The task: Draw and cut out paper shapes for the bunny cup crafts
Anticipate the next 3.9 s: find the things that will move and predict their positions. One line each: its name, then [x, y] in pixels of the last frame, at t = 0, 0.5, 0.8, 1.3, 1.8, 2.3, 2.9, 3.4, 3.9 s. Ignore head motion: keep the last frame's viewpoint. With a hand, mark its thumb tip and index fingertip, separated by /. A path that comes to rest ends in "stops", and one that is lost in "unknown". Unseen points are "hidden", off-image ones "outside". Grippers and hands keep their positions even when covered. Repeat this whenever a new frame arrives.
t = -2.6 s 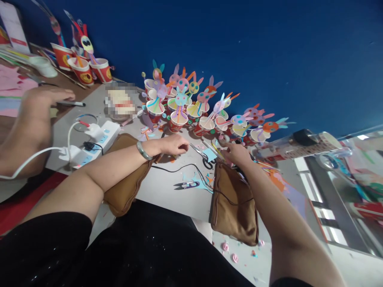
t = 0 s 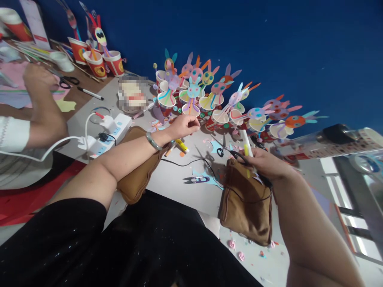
black-handled scissors: [224, 149] [227, 150] [199, 154] [187, 151] hidden hidden hidden hidden hidden
white marker pen: [247, 147] [254, 159] [214, 162] [179, 146] hidden hidden [171, 132] stops
small light blue paper piece: [216, 146] [216, 146] [216, 146] [216, 146] [217, 144] [197, 149] [195, 154] stops
bunch of pink paper scraps: hidden hidden [243, 153] [243, 153] [243, 153] [243, 153] [224, 152] [222, 152] hidden
left hand: [197, 128]/[198, 129] [182, 147]/[189, 150] [183, 135]/[188, 139] [192, 127]/[197, 133] [190, 161]/[191, 156] [188, 143]/[187, 145] [193, 151]/[190, 153] stops
right hand: [235, 157]/[243, 162] [240, 158]/[246, 170] [203, 159]/[207, 167] [187, 156]/[183, 154] [220, 148]/[220, 149] [200, 155]/[199, 150] [217, 153]/[221, 150] [221, 149]/[228, 150] unknown

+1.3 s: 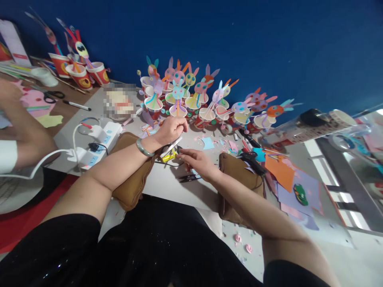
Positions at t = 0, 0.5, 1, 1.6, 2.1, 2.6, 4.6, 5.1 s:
white marker pen: [171, 147] hidden hidden [161, 134] stops
small light blue paper piece: [208, 143] [207, 141] [188, 148] [187, 153] stops
bunch of pink paper scraps: [232, 147] [232, 147] [232, 147] [215, 148] [214, 148] hidden hidden hidden
left hand: [180, 127]/[186, 132] [183, 160]/[184, 156] [180, 144]/[179, 145] [185, 150]/[183, 152] stops
right hand: [178, 155]/[175, 154] [210, 144]/[212, 146] [192, 154]/[191, 149] [209, 149]/[213, 146] [212, 145]/[219, 145] unknown

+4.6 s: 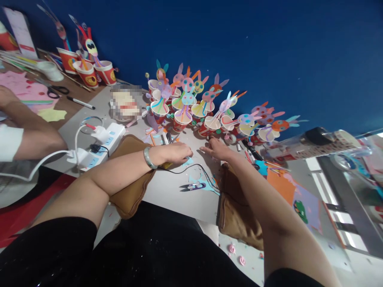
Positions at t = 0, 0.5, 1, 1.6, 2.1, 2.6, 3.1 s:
bunch of pink paper scraps: hidden hidden [213, 157] [226, 157] [223, 155] [220, 152] hidden
right hand: [199, 147]/[206, 147] [206, 151]/[215, 149] [204, 159]/[210, 155] [225, 157]/[226, 153] unknown

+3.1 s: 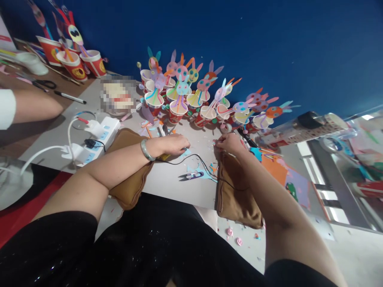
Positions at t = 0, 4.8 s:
right hand: [216, 143]/[217, 144] [339, 171]/[325, 159]

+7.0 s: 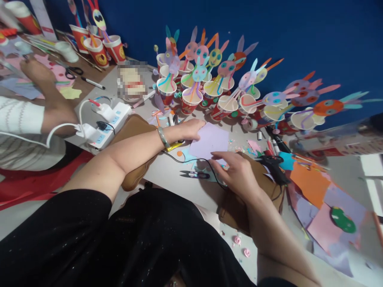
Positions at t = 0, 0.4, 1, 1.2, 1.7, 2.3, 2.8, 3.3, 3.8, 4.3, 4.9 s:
small clear round lid: hidden hidden hidden hidden hidden hidden [221, 138] [217, 134] [222, 132] [217, 136] [233, 128]
left hand: [198, 139]/[202, 131] [198, 140]/[205, 120] [201, 140]/[202, 138] [200, 142]/[198, 141] [200, 142]/[198, 142] [199, 141]/[196, 142] [197, 145]/[196, 143] [213, 138]/[207, 134] [214, 129]/[214, 130] [212, 136]/[208, 137] [200, 130]/[201, 132]
right hand: [211, 160]/[209, 155] [210, 160]/[210, 158] [200, 169]/[206, 159] [199, 169]/[207, 160] [242, 140]/[244, 137] [250, 128]/[257, 130] [222, 136]/[225, 143] [218, 132]/[220, 139] [222, 135]/[223, 137] [213, 141]/[217, 134] [233, 125]/[225, 132]

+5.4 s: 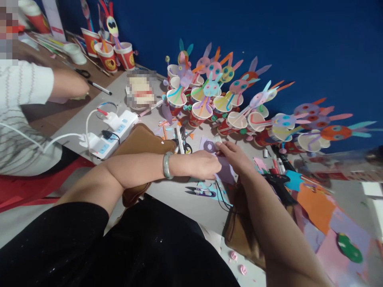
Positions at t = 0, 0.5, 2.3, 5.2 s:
small clear round lid: [218, 142] [219, 141] [207, 144] [256, 185]
right hand: [214, 141]/[218, 149] [216, 141]/[218, 148] [209, 157]/[213, 138] [228, 281]/[214, 254]

